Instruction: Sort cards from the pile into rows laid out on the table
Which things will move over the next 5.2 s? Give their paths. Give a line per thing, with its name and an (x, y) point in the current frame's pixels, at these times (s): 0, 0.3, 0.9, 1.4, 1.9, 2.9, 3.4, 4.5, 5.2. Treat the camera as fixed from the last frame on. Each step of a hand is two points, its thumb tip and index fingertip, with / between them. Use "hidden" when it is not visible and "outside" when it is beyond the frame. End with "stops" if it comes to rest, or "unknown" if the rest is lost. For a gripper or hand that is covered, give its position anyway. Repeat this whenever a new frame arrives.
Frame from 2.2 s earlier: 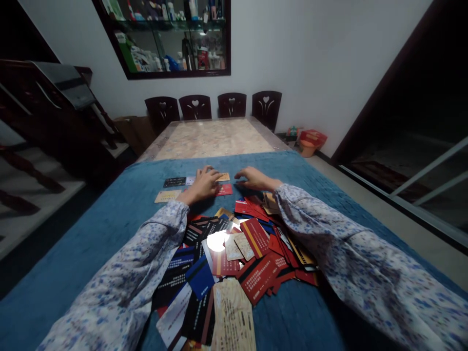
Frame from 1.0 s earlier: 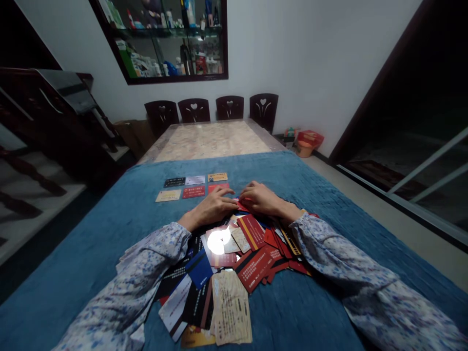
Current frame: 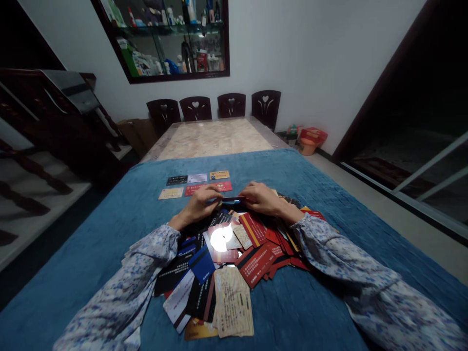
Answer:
red card with white emblem: (231, 200) (232, 198) (233, 193) (238, 191) (236, 196) (232, 191) (231, 190) (225, 185) (220, 184)
left hand: (219, 200)/(224, 199) (218, 198)/(223, 197) (222, 198)/(226, 196) (224, 196)/(228, 192) (229, 200)/(234, 191) (218, 196)/(225, 188) (221, 198)/(226, 184) (218, 193)/(221, 180) (212, 193)/(214, 186)
right hand: (243, 202)/(237, 202) (244, 201)/(240, 202) (243, 192)/(239, 192) (239, 193)/(237, 186) (236, 196)/(236, 194) (243, 197)/(237, 184) (241, 195)/(239, 183) (238, 191)/(233, 181) (231, 190)/(228, 185)

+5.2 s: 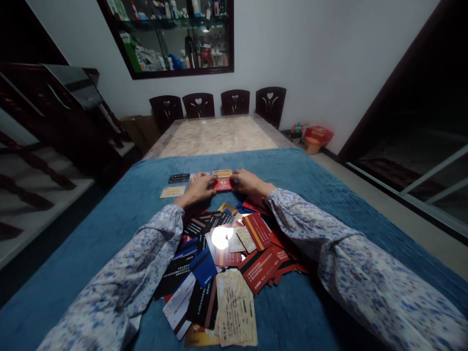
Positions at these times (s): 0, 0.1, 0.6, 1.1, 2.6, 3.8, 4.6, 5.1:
left hand: (214, 192)/(217, 184) (214, 192)/(217, 185) (214, 193)/(217, 187) (215, 192)/(218, 187) (223, 187)/(225, 187) (304, 215)/(310, 213) (315, 230)/(308, 222) (310, 229)/(305, 228)
right hand: (234, 189)/(231, 184) (234, 189)/(231, 185) (233, 190)/(231, 186) (232, 190)/(231, 185) (258, 181)/(252, 177) (326, 209)/(317, 205) (329, 227)/(317, 217) (329, 230)/(319, 222)

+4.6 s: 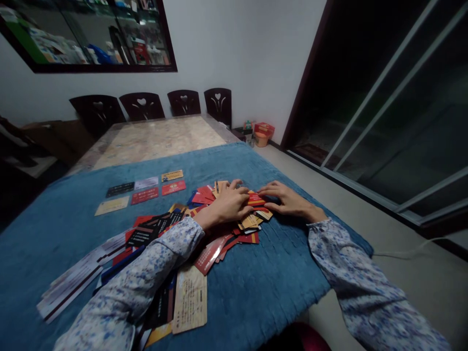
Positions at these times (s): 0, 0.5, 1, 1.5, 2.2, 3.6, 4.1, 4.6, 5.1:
red card with gold lettering: (256, 200) (255, 202) (258, 200) (253, 195) (253, 193) (241, 190) (223, 184) (202, 173) (194, 169)
left hand: (252, 209)/(249, 205) (249, 209)/(246, 210) (247, 197)/(246, 203) (237, 193)/(249, 191) (237, 199)/(248, 188) (227, 196)/(237, 181) (214, 192)/(220, 177) (199, 185)/(200, 172) (192, 178)/(192, 171)
right hand: (263, 204)/(255, 199) (262, 206)/(256, 203) (265, 201)/(259, 201) (264, 198)/(257, 193) (262, 197)/(255, 187) (249, 197)/(246, 182) (235, 190)/(228, 176) (214, 180)/(208, 171) (206, 174)/(203, 170)

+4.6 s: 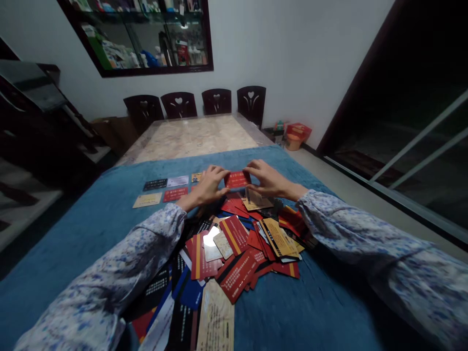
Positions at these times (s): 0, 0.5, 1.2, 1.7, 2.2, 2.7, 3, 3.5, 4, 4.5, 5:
red card with gold lettering: (237, 179) (226, 171) (223, 171) (223, 172) stops
left hand: (228, 189)/(231, 175) (221, 180)/(221, 172) (218, 179)/(219, 174) (217, 179)/(219, 177) (217, 179)/(219, 179) (220, 178)/(222, 176) (228, 181)/(232, 175) (242, 194)/(248, 183) (251, 200)/(254, 198) (254, 208)/(257, 206) (251, 210)/(261, 201)
right hand: (245, 186)/(240, 175) (236, 176)/(233, 172) (232, 177)/(230, 173) (231, 177)/(230, 174) (233, 175)/(231, 173) (251, 173)/(246, 170) (260, 177)/(255, 175) (269, 189)/(262, 187) (263, 200)/(259, 199) (258, 210)/(254, 207) (256, 215)/(254, 210)

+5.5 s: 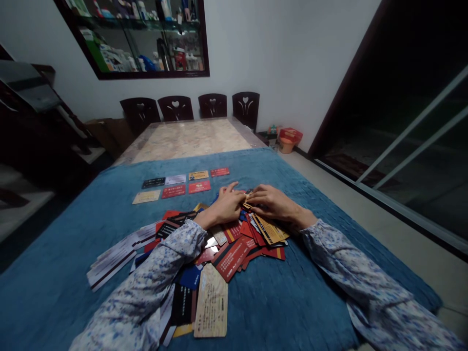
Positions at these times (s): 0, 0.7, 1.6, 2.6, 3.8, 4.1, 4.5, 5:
gold card with black stripe: (247, 198) (248, 195) (249, 193) (247, 192) (203, 172) (199, 172) stops
left hand: (240, 206)/(249, 203) (232, 202)/(247, 202) (233, 198)/(245, 190) (232, 198)/(242, 186) (197, 182)/(199, 175) (194, 180)/(195, 176) (192, 182)/(194, 178) (192, 182)/(193, 181)
right hand: (250, 208)/(244, 209) (258, 198)/(252, 199) (258, 196)/(251, 190) (255, 197)/(249, 185) (215, 178)/(214, 173) (210, 177)/(209, 173) (208, 179)/(207, 176) (208, 180)/(207, 177)

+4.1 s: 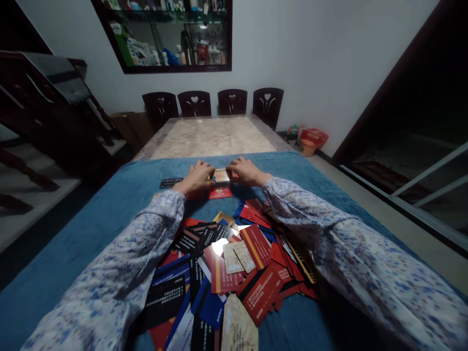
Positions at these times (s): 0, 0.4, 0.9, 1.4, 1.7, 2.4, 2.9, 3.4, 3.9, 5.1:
red card with yellow stripe: (257, 246) (257, 246) (257, 246) (257, 246) (257, 246) (257, 246) (257, 246) (257, 246) (257, 246) (244, 253)
left hand: (213, 183)/(214, 178) (211, 184)/(212, 180) (211, 184)/(211, 182) (211, 184)/(213, 182) (210, 184)/(216, 180) (214, 183)/(221, 177) (221, 191)/(232, 184) (242, 225)/(253, 216) (246, 248)/(258, 238) (231, 264)/(237, 259)
right hand: (231, 180)/(230, 176) (228, 182)/(227, 178) (228, 183)/(226, 180) (227, 182)/(224, 180) (227, 181)/(224, 180) (230, 179)/(226, 173) (241, 179)/(240, 182) (258, 209)/(260, 210) (257, 242)/(260, 236) (250, 270)/(248, 256)

